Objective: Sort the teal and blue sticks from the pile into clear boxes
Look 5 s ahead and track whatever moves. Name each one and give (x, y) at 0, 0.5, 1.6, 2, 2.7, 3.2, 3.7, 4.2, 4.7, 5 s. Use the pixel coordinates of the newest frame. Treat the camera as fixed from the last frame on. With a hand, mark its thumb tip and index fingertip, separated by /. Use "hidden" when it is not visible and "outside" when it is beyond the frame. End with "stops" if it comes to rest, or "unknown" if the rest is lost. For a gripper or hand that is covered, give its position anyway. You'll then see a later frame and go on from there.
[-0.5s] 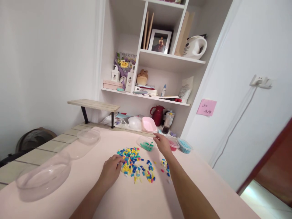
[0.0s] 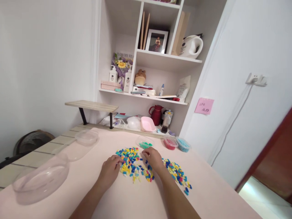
small teal stick: hidden hidden hidden hidden hidden (136, 160) (145, 144) hidden hidden hidden
right hand: (145, 154)/(142, 156) (140, 160)/(136, 158) (146, 148)/(144, 148) (153, 141)/(150, 140) (140, 161)/(136, 159) (138, 161)/(136, 163) (147, 144)/(144, 145) (145, 147)/(142, 147) (137, 159)/(133, 157) (136, 160)/(132, 158)

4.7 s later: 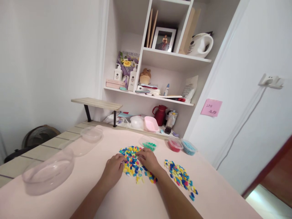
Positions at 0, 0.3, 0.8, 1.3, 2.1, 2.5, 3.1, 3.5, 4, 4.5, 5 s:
left hand: (122, 163)/(128, 162) (121, 163)/(127, 163) (121, 164)/(128, 163) (122, 163)/(127, 163) (122, 163)/(127, 163) (122, 164)/(127, 163) (120, 161)/(126, 161) (121, 161)/(125, 161) (122, 160)/(125, 161) (125, 156)/(126, 155) (125, 152)/(126, 150)
right hand: (139, 158)/(135, 156) (139, 159)/(135, 157) (140, 161)/(134, 159) (140, 160)/(136, 159) (141, 161)/(137, 161) (143, 158)/(139, 160) (157, 135)/(155, 136) (158, 149)/(154, 144) (217, 211)/(208, 193) (203, 188)/(200, 175) (196, 179)/(194, 168)

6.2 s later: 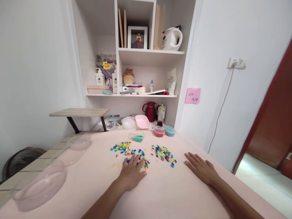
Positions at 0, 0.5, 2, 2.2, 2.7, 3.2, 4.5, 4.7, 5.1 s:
left hand: (146, 172)/(145, 161) (114, 148)/(121, 144) (117, 151)/(123, 146) (117, 153)/(125, 147) (118, 152)/(125, 150) (119, 150)/(126, 149) stops
right hand: (187, 164)/(185, 156) (188, 164)/(186, 156) (132, 144)/(127, 143) (133, 147)/(129, 146) (137, 148)/(133, 148) (136, 151)/(130, 149) (136, 152)/(133, 152) (137, 143)/(135, 144) (143, 135)/(141, 133)

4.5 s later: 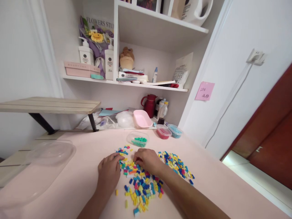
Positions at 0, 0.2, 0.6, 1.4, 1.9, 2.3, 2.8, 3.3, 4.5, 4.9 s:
small teal stick: hidden hidden hidden hidden hidden hidden (134, 163) (138, 149) hidden hidden
left hand: (116, 162)/(124, 158) (116, 163)/(124, 159) (116, 162)/(124, 160) (110, 159)/(118, 155) (112, 160)/(119, 157) (112, 160)/(120, 157) stops
right hand: (139, 163)/(135, 164) (140, 151)/(137, 152) (148, 140)/(145, 137) (127, 165)/(122, 166) (138, 164)/(132, 166) (141, 161)/(134, 161) (139, 162)/(134, 164) (139, 151)/(138, 152) (135, 166)/(130, 167) (126, 173)/(128, 173)

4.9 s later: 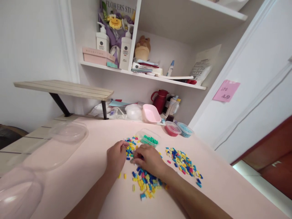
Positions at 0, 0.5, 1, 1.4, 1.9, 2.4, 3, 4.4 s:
small teal stick: (133, 159) (144, 142) hidden hidden hidden hidden hidden hidden
left hand: (123, 147)/(129, 146) (120, 146)/(126, 143) (118, 146)/(123, 142) (118, 146)/(124, 142) (115, 144)/(119, 140) (117, 146)/(120, 141) (117, 145)/(121, 141) (120, 144)/(125, 143)
right hand: (133, 160)/(135, 160) (145, 142)/(145, 145) (141, 150)/(137, 152) (135, 156)/(132, 155) (141, 149)/(138, 149) (147, 145)/(139, 139) (136, 156)/(128, 154) (134, 156)/(128, 152)

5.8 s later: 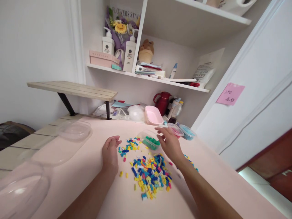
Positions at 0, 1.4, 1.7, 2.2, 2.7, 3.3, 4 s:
left hand: (116, 140)/(118, 139) (121, 141)/(126, 141) (121, 141)/(126, 142) (119, 140)/(123, 140) (117, 140)/(121, 139) (118, 140)/(121, 140) (128, 147)/(131, 144)
right hand: (159, 136)/(154, 131) (135, 155)/(130, 154) (137, 155)/(132, 155) (138, 155)/(134, 158) (134, 160)/(129, 159) (134, 159)/(127, 159) (158, 136)/(151, 133)

